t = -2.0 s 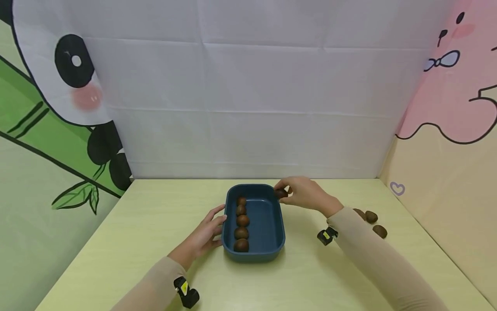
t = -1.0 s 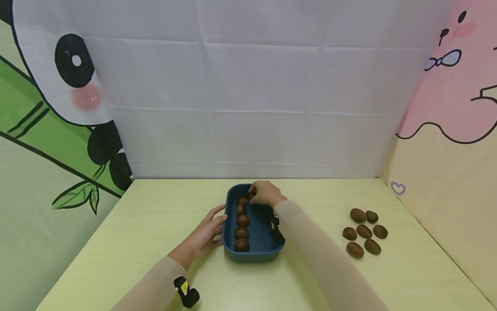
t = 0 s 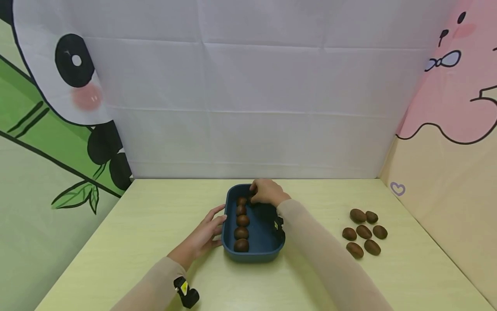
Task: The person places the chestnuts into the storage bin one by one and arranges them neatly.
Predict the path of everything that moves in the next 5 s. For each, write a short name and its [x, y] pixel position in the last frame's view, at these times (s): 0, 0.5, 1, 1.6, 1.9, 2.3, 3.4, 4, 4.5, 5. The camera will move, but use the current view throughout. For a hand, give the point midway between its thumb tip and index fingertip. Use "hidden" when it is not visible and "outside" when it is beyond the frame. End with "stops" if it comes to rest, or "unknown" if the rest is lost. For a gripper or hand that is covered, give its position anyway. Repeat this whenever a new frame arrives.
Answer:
brown chestnut: [349, 234] [349, 234] [349, 234] [349, 234] [349, 234] [349, 233] [310, 202] [261, 192] [254, 204] [254, 209]
right hand: [244, 195] [250, 193] [284, 201] [330, 221] [338, 229] [337, 233] [299, 202] [252, 193] [243, 202] [243, 209]

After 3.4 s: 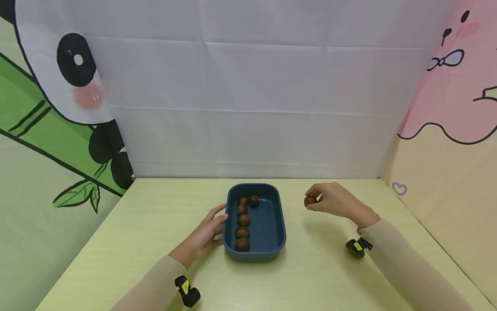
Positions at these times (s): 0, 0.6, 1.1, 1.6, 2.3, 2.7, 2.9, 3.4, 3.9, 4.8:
brown chestnut: [311, 202] [262, 192] [254, 203] [254, 208] stops
right hand: [299, 202] [252, 193] [244, 201] [243, 208] [245, 208] [246, 205] [249, 203] [264, 203] [302, 214] [342, 246]

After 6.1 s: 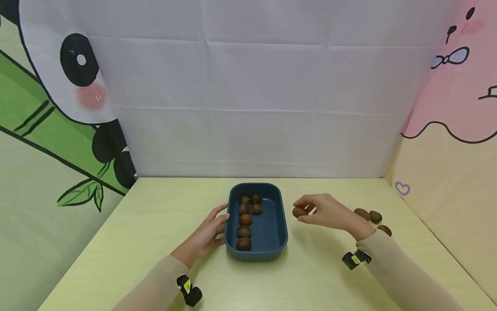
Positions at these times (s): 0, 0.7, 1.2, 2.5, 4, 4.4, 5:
brown chestnut: [300, 212] [260, 213] [257, 219] stops
brown chestnut: hidden hidden hidden hidden [374, 246] [374, 246] [356, 239]
right hand: [289, 212] [250, 214] [248, 219] [259, 210] [363, 245] [363, 245] [344, 239]

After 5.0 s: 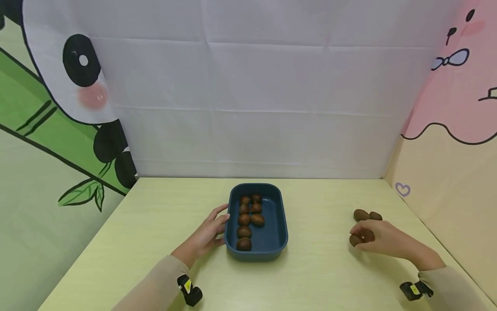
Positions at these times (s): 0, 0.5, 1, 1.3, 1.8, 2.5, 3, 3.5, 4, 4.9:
brown chestnut: [356, 240] [320, 228] [279, 222] [264, 227] [258, 231] stops
right hand: [344, 240] [309, 228] [268, 222] [255, 228] [250, 232] [250, 230] [257, 223] [281, 217] [326, 221] [356, 231]

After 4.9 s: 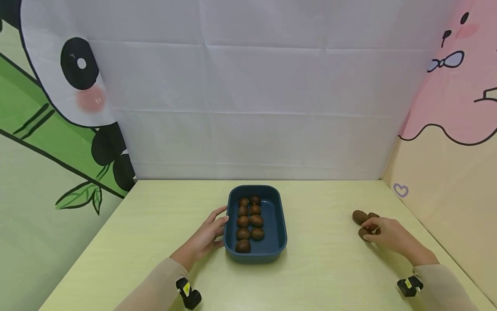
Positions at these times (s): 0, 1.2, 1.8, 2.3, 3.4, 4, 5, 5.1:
brown chestnut: [365, 233] [340, 225] [298, 221] [269, 232] [258, 246] stops
right hand: [355, 232] [328, 225] [289, 223] [260, 233] [251, 245] [256, 235] [328, 209] [336, 209]

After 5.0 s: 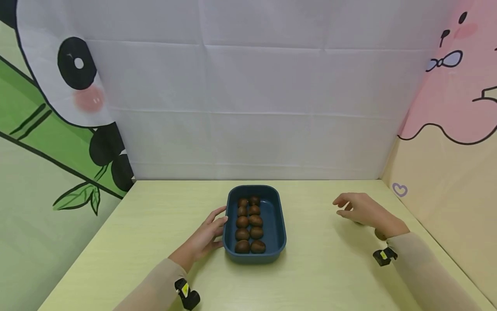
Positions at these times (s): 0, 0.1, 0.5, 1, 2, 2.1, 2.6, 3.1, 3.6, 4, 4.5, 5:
large brown chestnut: [359, 216] [359, 216] [358, 216] [358, 217] [316, 209] [309, 209] [276, 217] [270, 236] [270, 243] stops
right hand: [327, 209] [335, 209] [349, 213] [348, 216] [306, 210] [299, 209] [267, 220] [263, 238] [264, 242] [264, 242] [261, 238] [281, 219]

